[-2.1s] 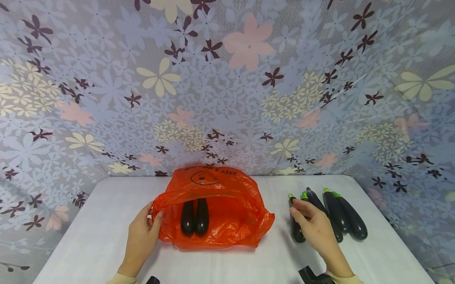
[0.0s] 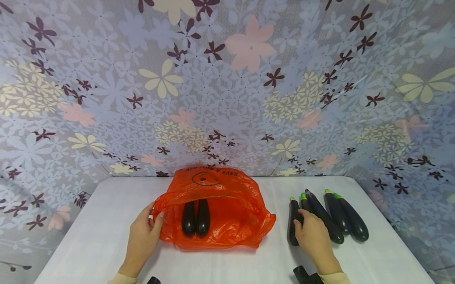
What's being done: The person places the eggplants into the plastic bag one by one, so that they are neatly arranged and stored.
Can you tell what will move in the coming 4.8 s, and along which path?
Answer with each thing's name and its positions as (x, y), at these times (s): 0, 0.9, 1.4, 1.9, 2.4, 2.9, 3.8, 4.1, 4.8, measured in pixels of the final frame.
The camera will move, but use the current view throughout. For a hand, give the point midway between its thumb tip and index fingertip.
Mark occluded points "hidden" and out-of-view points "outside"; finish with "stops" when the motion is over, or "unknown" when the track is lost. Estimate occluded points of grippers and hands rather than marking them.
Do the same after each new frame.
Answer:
dark eggplant with green stem: (294, 222) (293, 221) (291, 221) (293, 219) (293, 217) (292, 214) (289, 213) (286, 212) (275, 216)
right hand: (303, 214) (301, 217) (301, 216) (301, 214) (302, 212) (302, 209) (298, 206) (295, 206) (284, 211)

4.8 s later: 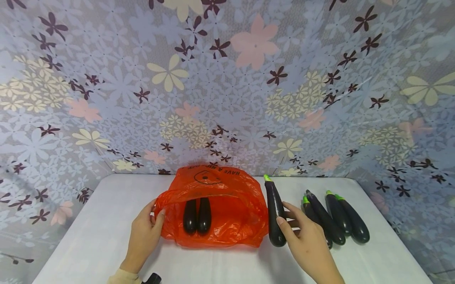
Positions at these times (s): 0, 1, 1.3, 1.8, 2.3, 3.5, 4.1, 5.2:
dark eggplant with green stem: (275, 213) (254, 224) (246, 228) (236, 236) (230, 237) (224, 227) (220, 220) (217, 213)
right hand: (284, 208) (260, 219) (253, 224) (241, 231) (235, 233) (230, 219) (228, 213) (223, 211)

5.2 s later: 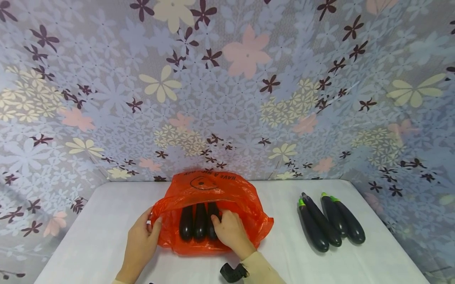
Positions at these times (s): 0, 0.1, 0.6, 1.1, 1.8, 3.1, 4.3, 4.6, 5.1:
right hand: (219, 217) (220, 217) (221, 217) (221, 215) (227, 213) (288, 205) (322, 217) (326, 223) (325, 230)

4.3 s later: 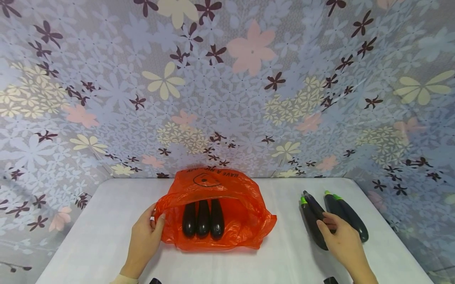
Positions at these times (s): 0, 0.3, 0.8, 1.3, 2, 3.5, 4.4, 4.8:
dark eggplant with green stem: (313, 223) (313, 223) (313, 224) (311, 226) (310, 226) (309, 225) (294, 239) (287, 238)
right hand: (325, 216) (329, 221) (328, 229) (325, 233) (323, 230) (323, 222) (312, 225) (302, 229)

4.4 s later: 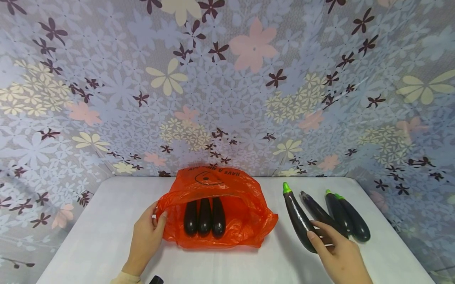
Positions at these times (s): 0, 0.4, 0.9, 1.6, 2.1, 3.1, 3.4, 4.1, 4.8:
dark eggplant with green stem: (300, 220) (291, 222) (278, 226) (261, 233) (252, 234) (241, 228) (237, 224) (232, 218) (229, 214)
right hand: (313, 224) (304, 227) (290, 232) (274, 238) (265, 238) (251, 230) (246, 226) (241, 219) (238, 221)

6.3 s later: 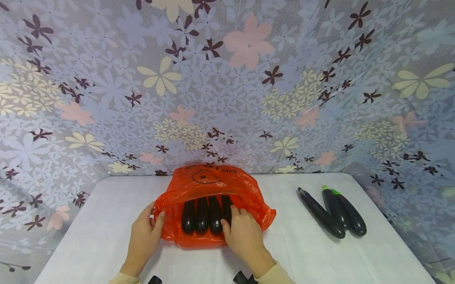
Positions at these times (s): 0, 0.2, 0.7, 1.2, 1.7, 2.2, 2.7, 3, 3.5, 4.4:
right hand: (233, 213) (231, 215) (240, 216) (260, 211) (287, 209) (307, 208) (326, 206) (334, 207) (340, 209) (335, 212)

